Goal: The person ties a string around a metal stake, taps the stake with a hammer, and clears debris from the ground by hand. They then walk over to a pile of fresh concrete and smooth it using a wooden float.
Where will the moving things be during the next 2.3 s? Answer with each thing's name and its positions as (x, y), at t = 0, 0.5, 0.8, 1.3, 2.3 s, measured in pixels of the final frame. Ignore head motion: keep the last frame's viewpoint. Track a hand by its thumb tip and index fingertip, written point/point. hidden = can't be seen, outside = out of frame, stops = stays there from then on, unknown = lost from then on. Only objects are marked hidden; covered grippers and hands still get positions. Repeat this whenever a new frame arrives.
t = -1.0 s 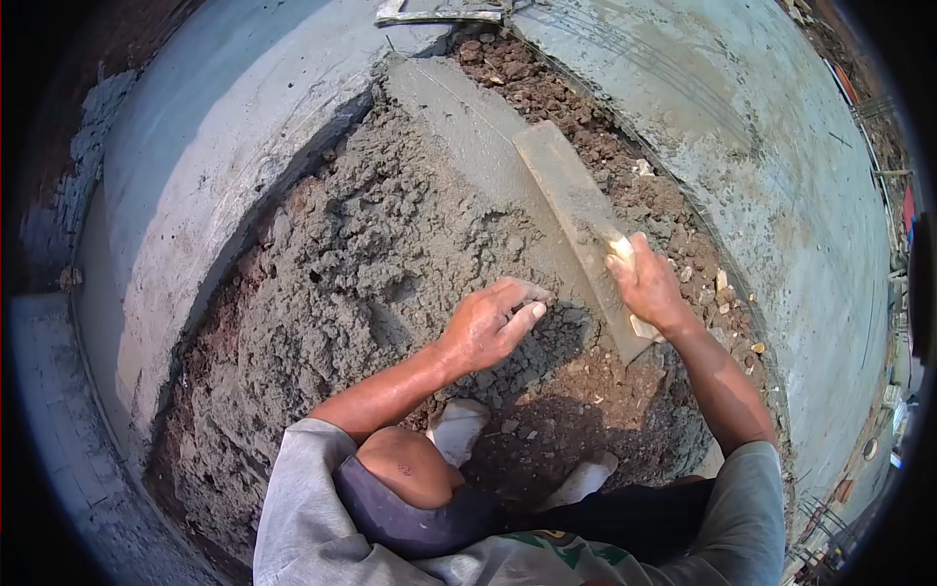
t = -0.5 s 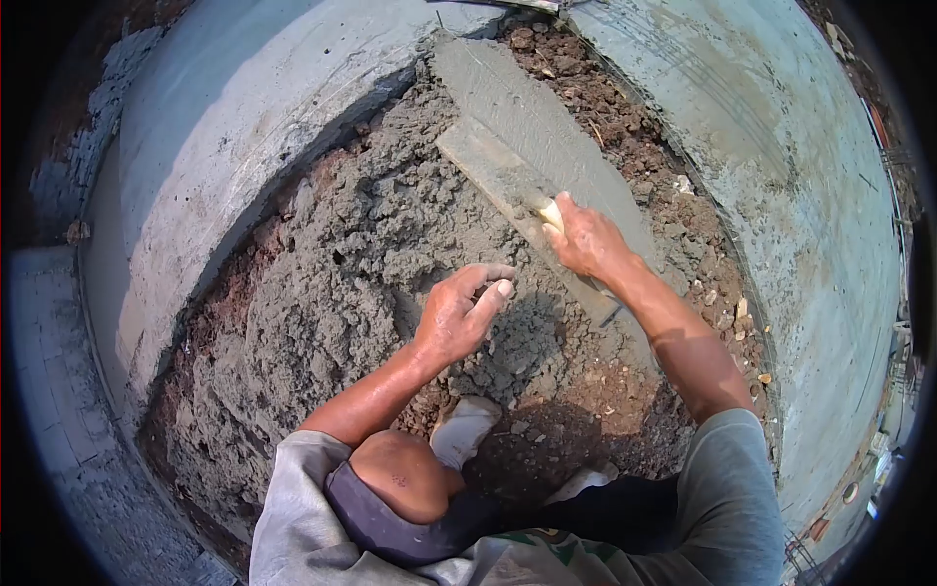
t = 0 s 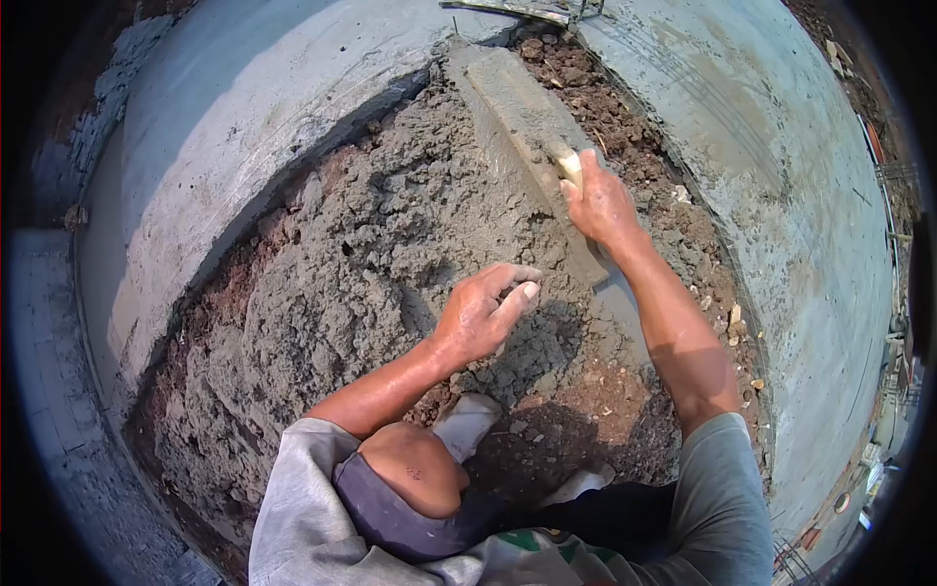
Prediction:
long wooden float: (545, 158) (492, 247) (512, 294) (533, 181) (464, 291)
left hand: (534, 290)/(535, 278) (546, 281)/(549, 270) (528, 286)/(536, 275) (541, 284)/(549, 270) (311, 276)/(306, 264)
right hand: (565, 190)/(582, 166) (509, 280)/(521, 264) (547, 318)/(565, 292) (554, 219)/(566, 197) (450, 333)/(463, 307)

